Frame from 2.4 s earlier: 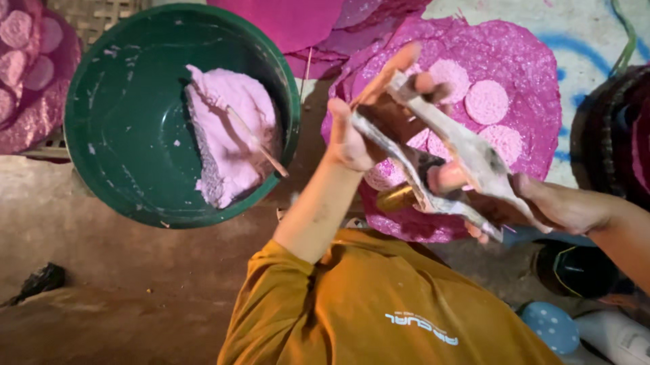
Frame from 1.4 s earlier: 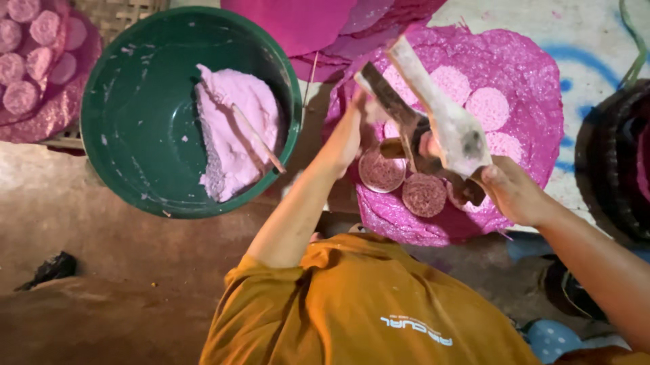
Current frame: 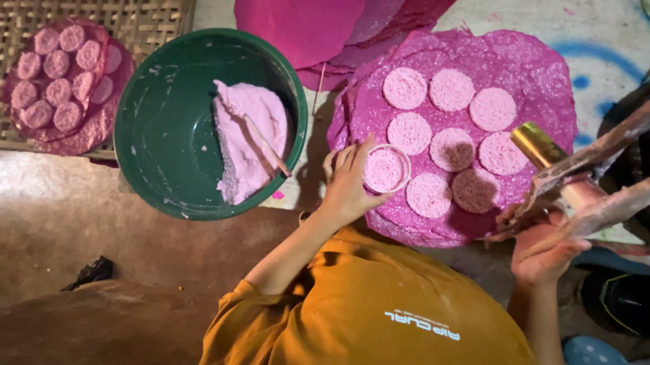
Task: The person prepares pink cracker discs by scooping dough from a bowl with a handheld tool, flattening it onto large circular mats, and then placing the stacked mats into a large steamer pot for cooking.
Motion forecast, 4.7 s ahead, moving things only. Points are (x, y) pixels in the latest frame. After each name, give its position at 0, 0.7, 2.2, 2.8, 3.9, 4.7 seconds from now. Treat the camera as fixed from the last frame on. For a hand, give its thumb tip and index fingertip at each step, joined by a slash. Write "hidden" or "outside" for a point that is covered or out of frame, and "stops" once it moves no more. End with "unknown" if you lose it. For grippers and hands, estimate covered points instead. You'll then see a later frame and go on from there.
wooden dough press with brass barrel: (579, 188) (521, 164) (273, 32) stops
white plastic ring mold: (386, 168) (192, 145) hidden (209, 171) (209, 171) hidden
pink mat with nine dough discs: (454, 137) (454, 137) (454, 137) (454, 137) (414, 157) outside
left hand: (393, 196)/(368, 134) (222, 164)/(140, 128) (300, 205)/(296, 183) (309, 146)/(300, 126) (324, 131)/(323, 120) (620, 103)/(631, 99)
right hand: (591, 251)/(543, 198) (507, 222)/(490, 184) (520, 193)/(517, 181) (524, 169)/(524, 157) (499, 121)/(502, 117) outside

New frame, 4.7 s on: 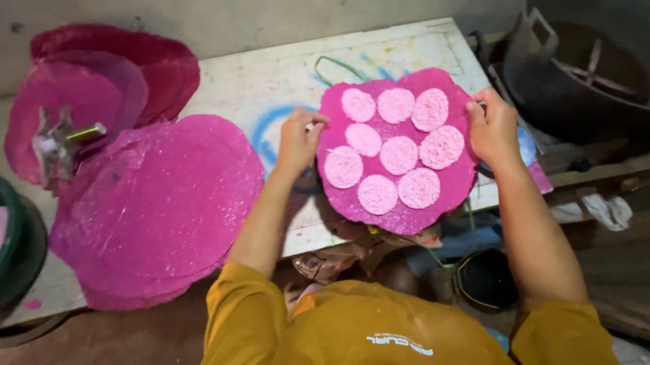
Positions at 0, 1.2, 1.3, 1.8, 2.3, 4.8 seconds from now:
pink mat with nine dough discs: (398, 150) (370, 144) (370, 144) (395, 131) (408, 143) outside
black steamer rack with green cord handles and stacked mats: (391, 188) (391, 188) (346, 161) (381, 151) (404, 161) (613, 32)
left hand: (322, 127)/(326, 123) (319, 56)/(322, 66) (311, 41)/(313, 48) (331, 24)/(336, 29) (346, 49)/(353, 48) unknown
right hand: (470, 104)/(474, 103) (423, 228)/(409, 222) (421, 221)/(410, 215) (457, 199)/(446, 200) (507, 189)/(495, 188) outside

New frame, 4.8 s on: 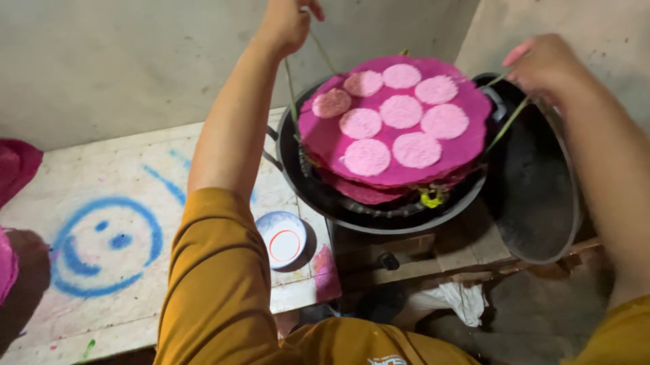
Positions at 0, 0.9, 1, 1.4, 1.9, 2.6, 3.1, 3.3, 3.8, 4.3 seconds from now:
pink mat with nine dough discs: (396, 120) (387, 156) (387, 156) (387, 156) (387, 156) hidden hidden hidden hidden hidden
black steamer rack with green cord handles and stacked mats: (386, 157) (383, 184) (383, 184) (383, 184) (383, 184) hidden hidden hidden hidden hidden
large metal pot lid: (528, 172) (528, 172) (528, 172) (561, 184) (578, 150) (382, 165) (371, 175) (363, 174) (348, 175) hidden
right hand: (520, 76)/(505, 67) (602, 127)/(598, 111) (576, 151)/(569, 128) (561, 162)/(552, 146) (545, 111)/(543, 90) (370, 120)/(368, 105) (375, 124)/(375, 109) (377, 123)/(378, 108) (350, 198)/(350, 188) (217, 293)/(214, 285)

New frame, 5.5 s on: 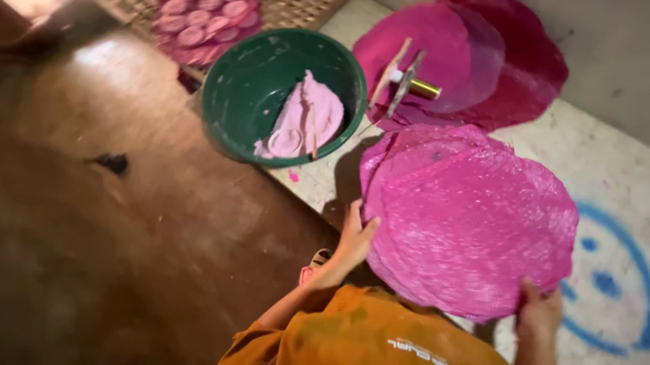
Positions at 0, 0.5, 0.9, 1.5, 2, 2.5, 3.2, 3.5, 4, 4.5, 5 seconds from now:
wooden dough press with brass barrel: (404, 80) (404, 80) (404, 80) (404, 80) (404, 80) (404, 80) (404, 80) (404, 80) outside (370, 60) (369, 75)
white plastic ring mold: (285, 143) (285, 143) (285, 143) (277, 127) (414, 176) (408, 195) (371, 157) (371, 115) stops
stack of shiny pink mats: (469, 221) (457, 207) (467, 213) (442, 192) stops
left hand: (378, 219)/(370, 201) (369, 190)/(366, 176) (345, 186)/(349, 167) (281, 142)/(280, 140) (392, 198)/(399, 189) (399, 181)/(393, 172) (360, 150)/(359, 127) (314, 153)/(317, 140) (295, 123)/(300, 113) (334, 31)/(376, 33) (343, 67)/(357, 73)
right hand: (525, 277)/(541, 265) (531, 262)/(540, 257) (525, 264)/(534, 260) (535, 220)/(550, 211) (544, 248)/(554, 243) (547, 282)/(555, 279) (374, 187)/(374, 176) (363, 97)/(385, 71) (381, 63)/(390, 64) (426, 137)/(401, 165) (410, 133)/(413, 176)

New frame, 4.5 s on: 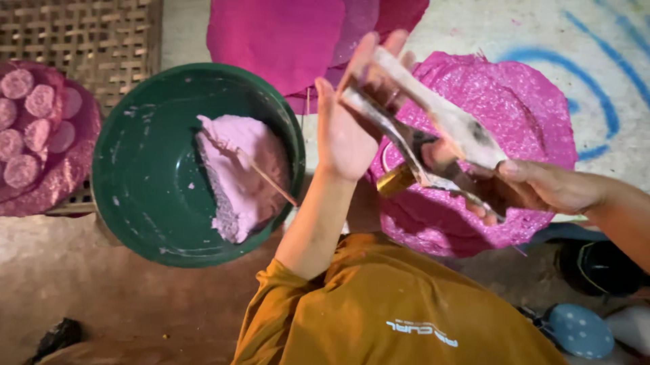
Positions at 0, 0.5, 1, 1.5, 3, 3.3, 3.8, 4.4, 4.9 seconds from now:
wooden dough press with brass barrel: (442, 147) (429, 149) (427, 155) (420, 146) (602, 191) (592, 164) (432, 325) (314, 151) (222, 130)
white plastic ring mold: (399, 160) (399, 160) (399, 160) (399, 160) (432, 148) (457, 122) (528, 49) stops
wooden dough spatula: (260, 172) (260, 172) (260, 172) (260, 172) (260, 172) (260, 172) (260, 172) (260, 172) (365, 101)
left hand: (324, 90)/(373, 51) (332, 104)/(356, 103) (340, 109)/(360, 113) (341, 87)/(361, 101) (430, 170)/(411, 105) (504, 196)/(534, 111) (402, 288)/(412, 268) (288, 183)/(308, 161) (254, 146)/(241, 140)
right hand: (501, 157)/(464, 186) (462, 147)/(475, 183) (462, 153)/(476, 185) (457, 159)/(457, 181) (625, 235)/(558, 200) (577, 236)/(558, 216) (494, 323)/(465, 286) (417, 62)/(391, 73) (361, 106)/(359, 93)

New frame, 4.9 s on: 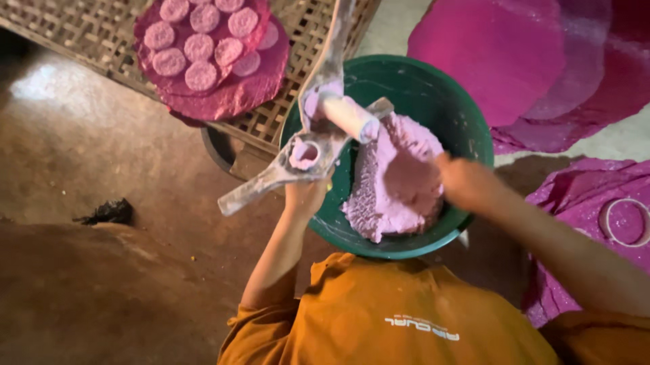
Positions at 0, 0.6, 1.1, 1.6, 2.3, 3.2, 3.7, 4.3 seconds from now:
wooden dough press with brass barrel: (317, 132) (313, 163) (315, 156) (309, 145) (366, 182) (388, 149) (388, 142) (388, 152)
wooden dough spatula: (447, 170) (424, 186) (453, 209) (459, 185) (492, 208) (530, 183) (522, 181) (521, 186)
lump of pink dough: (396, 177) (396, 177) (378, 169) (368, 165) (420, 229) stops
left hand: (333, 157)/(325, 146) (335, 165)/(320, 150) (334, 163)/(313, 140) (332, 154)/(313, 133) (381, 196)/(378, 159) (389, 176)/(389, 121) (397, 171)/(394, 112) (403, 167)/(404, 128)
right hand: (441, 172)/(445, 159) (416, 197)/(383, 188) (444, 220)/(406, 206) (477, 201)/(428, 184) (448, 212)/(434, 196) (469, 190)/(462, 177) (459, 180)/(460, 169) (457, 186)/(446, 167)

